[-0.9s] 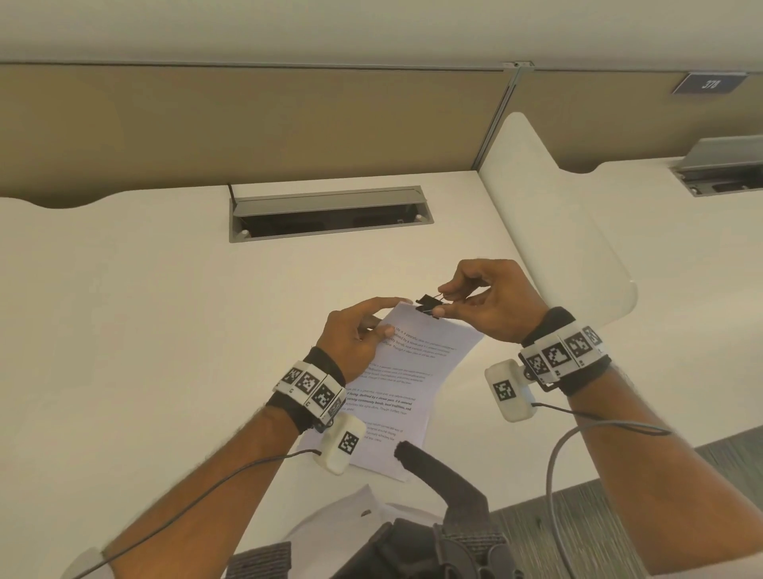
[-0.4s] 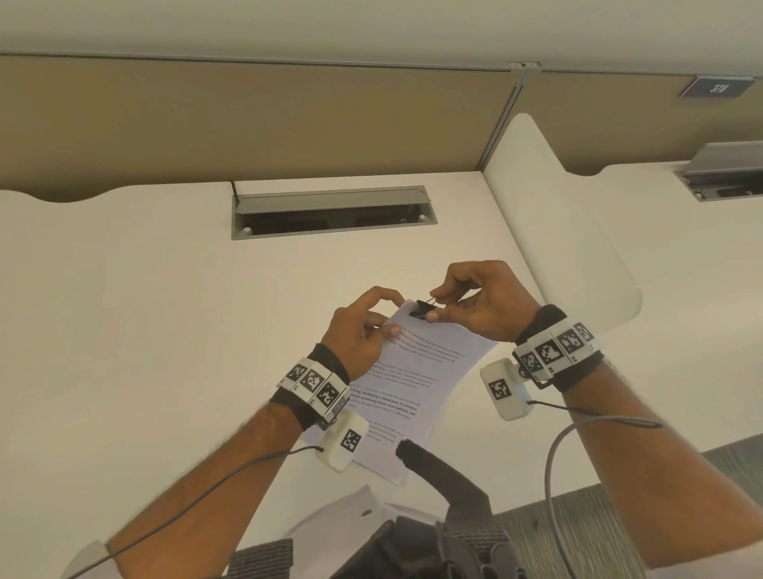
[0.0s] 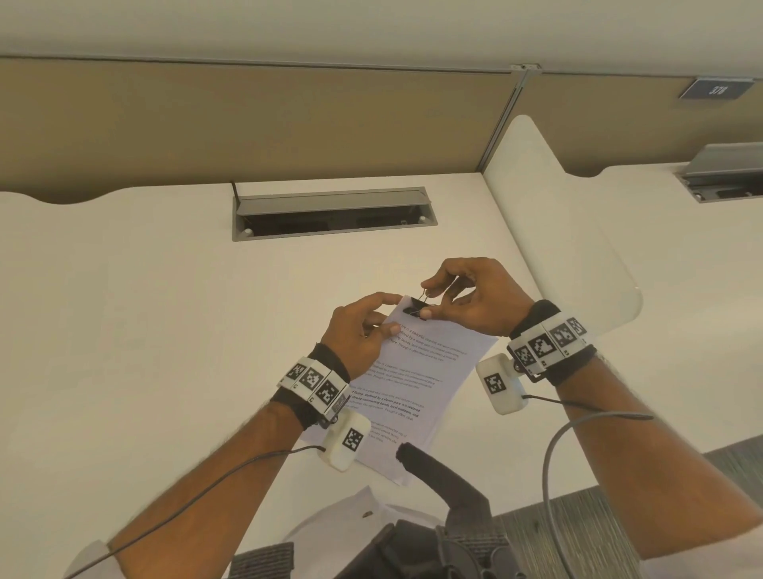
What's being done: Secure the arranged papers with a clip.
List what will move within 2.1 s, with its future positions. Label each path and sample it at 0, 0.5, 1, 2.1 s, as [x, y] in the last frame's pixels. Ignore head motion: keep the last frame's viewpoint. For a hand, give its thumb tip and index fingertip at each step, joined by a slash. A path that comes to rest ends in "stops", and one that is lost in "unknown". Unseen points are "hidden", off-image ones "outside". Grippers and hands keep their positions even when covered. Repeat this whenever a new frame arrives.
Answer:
stack of printed white papers: [403, 383] [412, 353] [419, 352] [488, 283]
black binder clip: [415, 307] [383, 274] [374, 264] [447, 231]
left hand: [400, 323]/[405, 300] [373, 301]/[368, 276] [376, 343]/[369, 328] [463, 305]/[451, 280]
right hand: [423, 311]/[429, 290] [440, 369]/[437, 349] [463, 369]/[460, 355] [526, 281]/[534, 272]

